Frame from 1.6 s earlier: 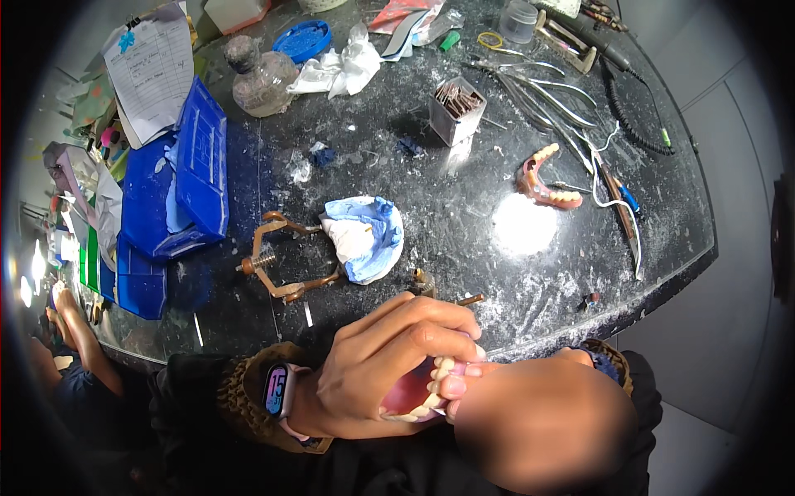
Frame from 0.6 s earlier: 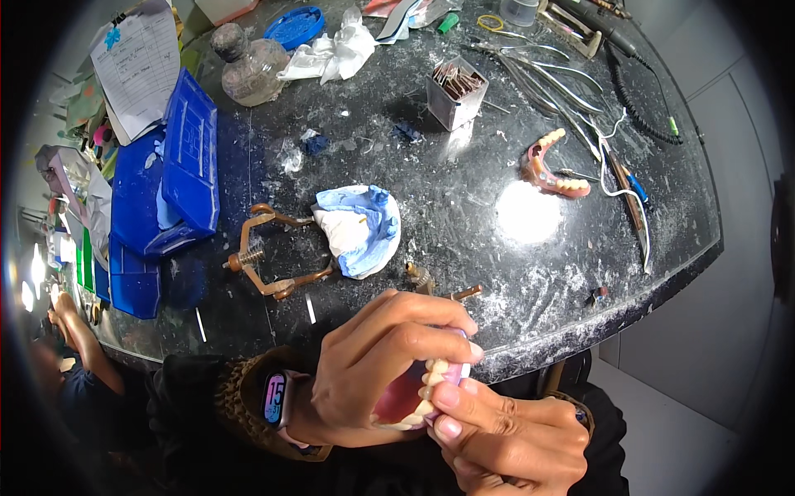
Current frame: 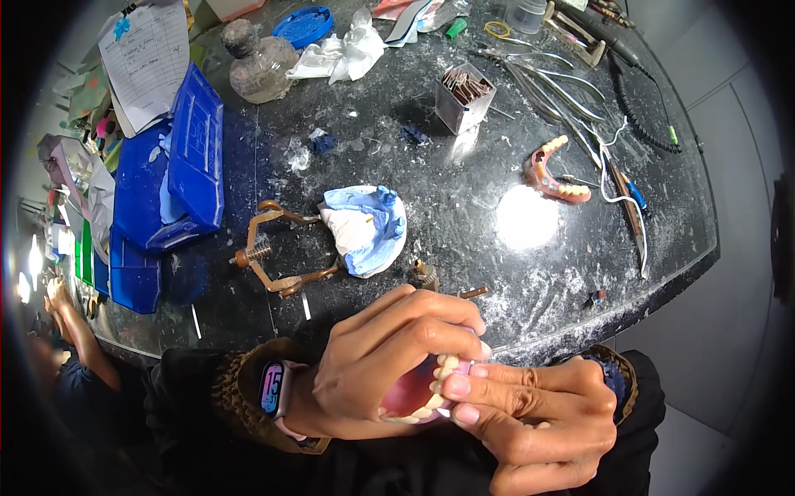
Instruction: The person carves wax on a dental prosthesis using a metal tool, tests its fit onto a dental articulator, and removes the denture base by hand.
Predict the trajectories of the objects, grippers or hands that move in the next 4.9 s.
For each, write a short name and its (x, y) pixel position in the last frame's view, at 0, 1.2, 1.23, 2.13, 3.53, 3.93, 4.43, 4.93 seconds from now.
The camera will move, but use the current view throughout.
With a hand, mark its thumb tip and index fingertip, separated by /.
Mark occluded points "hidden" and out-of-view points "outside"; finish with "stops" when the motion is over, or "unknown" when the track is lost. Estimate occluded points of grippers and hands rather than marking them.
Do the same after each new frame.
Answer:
left hand: (477, 379)/(470, 339) (476, 386)/(473, 345) (477, 385)/(474, 345) (472, 421)/(484, 342) (481, 411)/(476, 342) (477, 405)/(472, 342) (470, 407)/(476, 343) (481, 416)/(477, 341)
right hand: (500, 446)/(529, 446) (496, 432)/(531, 441) (499, 430)/(536, 437) (454, 410)/(494, 442) (441, 410)/(482, 446) (467, 416)/(506, 449) (453, 415)/(505, 445) (433, 407)/(494, 448)

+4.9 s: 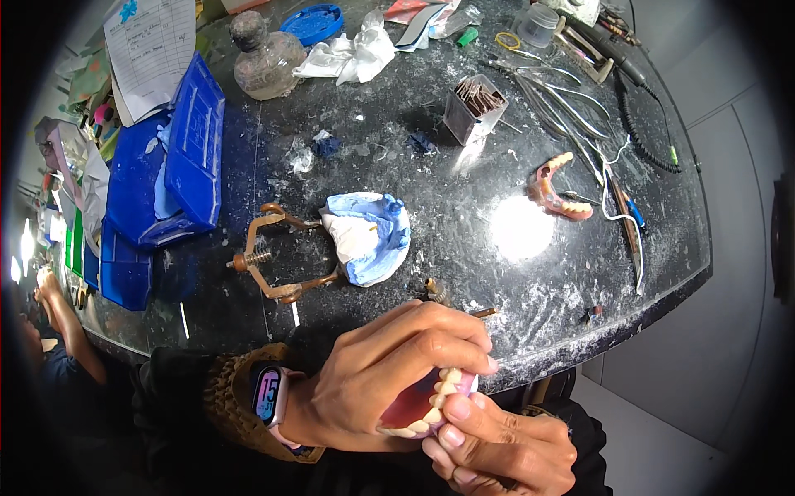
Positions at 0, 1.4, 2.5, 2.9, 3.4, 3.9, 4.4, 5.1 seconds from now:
thin metal wax carving tool: hidden (512, 449) (499, 446) (523, 442) (516, 451) (512, 448) (528, 441) (512, 473)
left hand: (482, 428)/(481, 355) (474, 431)/(480, 358) (478, 425)/(486, 371) (465, 431)/(488, 377) (472, 436)/(492, 379) (473, 432)/(499, 376) (464, 433)/(496, 372) (455, 429)/(498, 372)
right hand: (436, 420)/(494, 460) (456, 428)/(494, 445) (453, 419)/(491, 437) (456, 431)/(501, 439) (464, 439)/(495, 448) (470, 431)/(498, 444) (448, 433)/(513, 433) (437, 450)/(512, 464)

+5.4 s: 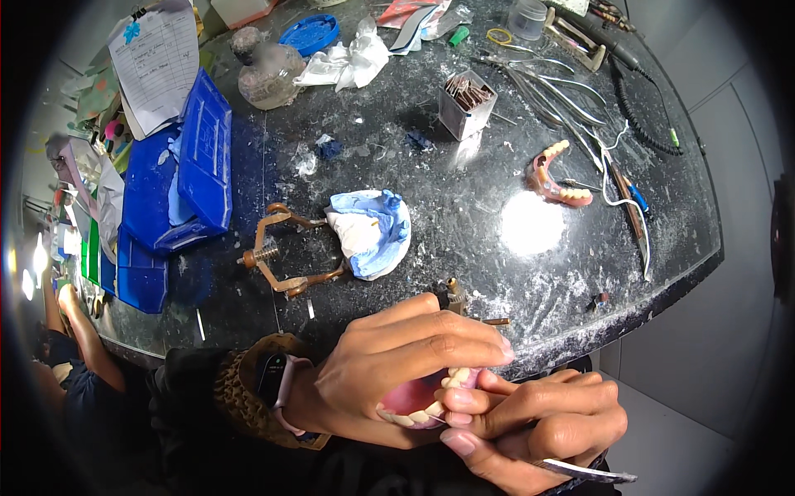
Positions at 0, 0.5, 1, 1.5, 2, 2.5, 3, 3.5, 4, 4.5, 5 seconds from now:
thin metal wax carving tool: (537, 460) (540, 444) (539, 445) (558, 420) (502, 461) (499, 465) (516, 451) (534, 435) (542, 432) stops
left hand: (472, 414)/(493, 355) (471, 403)/(496, 349) (471, 408)/(498, 350) (455, 403)/(498, 348) (469, 414)/(491, 349) (477, 405)/(494, 347) (476, 399)/(498, 349) (463, 399)/(505, 350) (464, 402)/(503, 359) (461, 407)/(505, 356) (462, 405)/(510, 357)
right hand: (444, 436)/(512, 445) (448, 434)/(532, 430) (453, 429)/(524, 429) (480, 427)/(546, 408) (460, 430)/(502, 450) (472, 424)/(526, 454) (487, 446)/(536, 453) (485, 415)/(543, 433) (483, 401)/(558, 424) (474, 404)/(556, 423) (482, 417)/(522, 429)

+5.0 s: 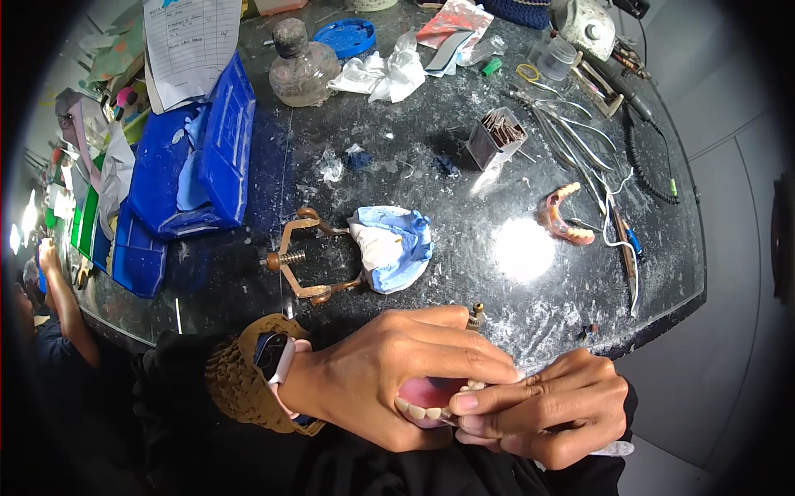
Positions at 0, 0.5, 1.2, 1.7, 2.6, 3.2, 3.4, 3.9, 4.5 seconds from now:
pink wax denture on plaster cast: (430, 402) (428, 400) (433, 388) (427, 394) (424, 389) (443, 341) (433, 348) (420, 358) (426, 361)
thin metal wax carving tool: (540, 438) (535, 441) (528, 442) (514, 446) (512, 439) (531, 430) (526, 428) (491, 435) (553, 412)
left hand: (465, 415)/(516, 374) (468, 420)/(512, 372) (448, 429)/(508, 361) (459, 431)/(511, 361) (444, 421)/(502, 364) (452, 401)/(475, 316) (443, 401)/(451, 330) (430, 403)/(423, 349) (439, 392)/(427, 350)
right hand: (485, 426)/(520, 439) (495, 411)/(539, 432) (462, 420)/(505, 428) (470, 431)/(500, 439) (443, 414)/(490, 427) (461, 395)/(505, 401) (459, 394)/(506, 404) (441, 392)/(472, 414) (498, 383)/(551, 390)

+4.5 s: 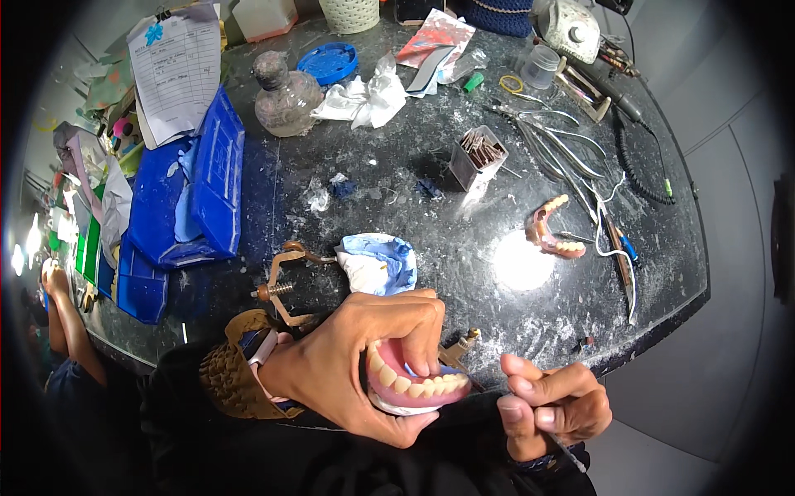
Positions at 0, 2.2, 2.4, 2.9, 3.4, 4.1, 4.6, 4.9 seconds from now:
pink wax denture on plaster cast: (414, 382) (411, 394) (409, 394) (387, 436) (386, 447) (412, 415) (416, 384) (415, 386)
thin metal wax carving tool: (542, 429) (525, 421) (522, 422) (520, 463) (518, 466) (549, 434) (497, 452) (478, 452)
left hand: (429, 411)/(413, 372) (449, 410)/(406, 384) (450, 411)/(406, 386) (393, 476)/(377, 425) (383, 493)/(409, 454) (435, 446)/(402, 404) (458, 424)/(411, 373) (455, 410)/(405, 375)
right hand: (487, 402)/(539, 408) (464, 397)/(516, 402) (461, 399)/(512, 404) (459, 463)/(505, 462) (461, 468)/(488, 471) (485, 436)/(549, 417) (428, 428)/(488, 435) (417, 427)/(473, 440)

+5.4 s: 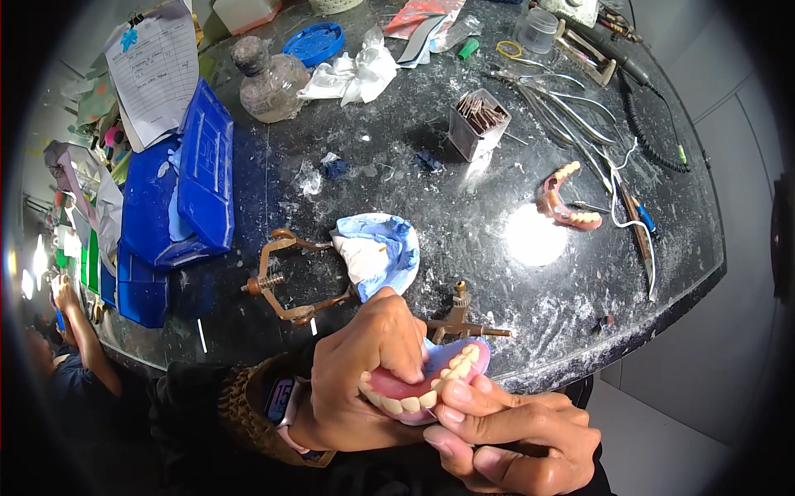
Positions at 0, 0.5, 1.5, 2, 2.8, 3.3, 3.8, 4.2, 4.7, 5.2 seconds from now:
thin metal wax carving tool: (482, 458) (512, 458) (497, 460) (528, 445) (516, 461) (472, 463) (483, 458) (469, 458) (522, 444) (510, 461)
left hand: (465, 405)/(407, 373) (464, 386)/(404, 373) (467, 398)/(405, 375) (461, 369)/(400, 376) (464, 381)/(407, 377) (453, 391)/(409, 369) (461, 401)/(402, 370) (459, 399)/(402, 374) (473, 396)/(412, 374) (470, 416)/(407, 387)
right hand: (427, 429)/(482, 444) (431, 433)/(496, 444) (428, 423)/(493, 448) (437, 420)/(512, 432) (427, 423)/(490, 443) (434, 427)/(474, 450) (417, 419)/(468, 438) (435, 421)/(479, 442) (469, 424)/(517, 439) (442, 434)/(501, 446)

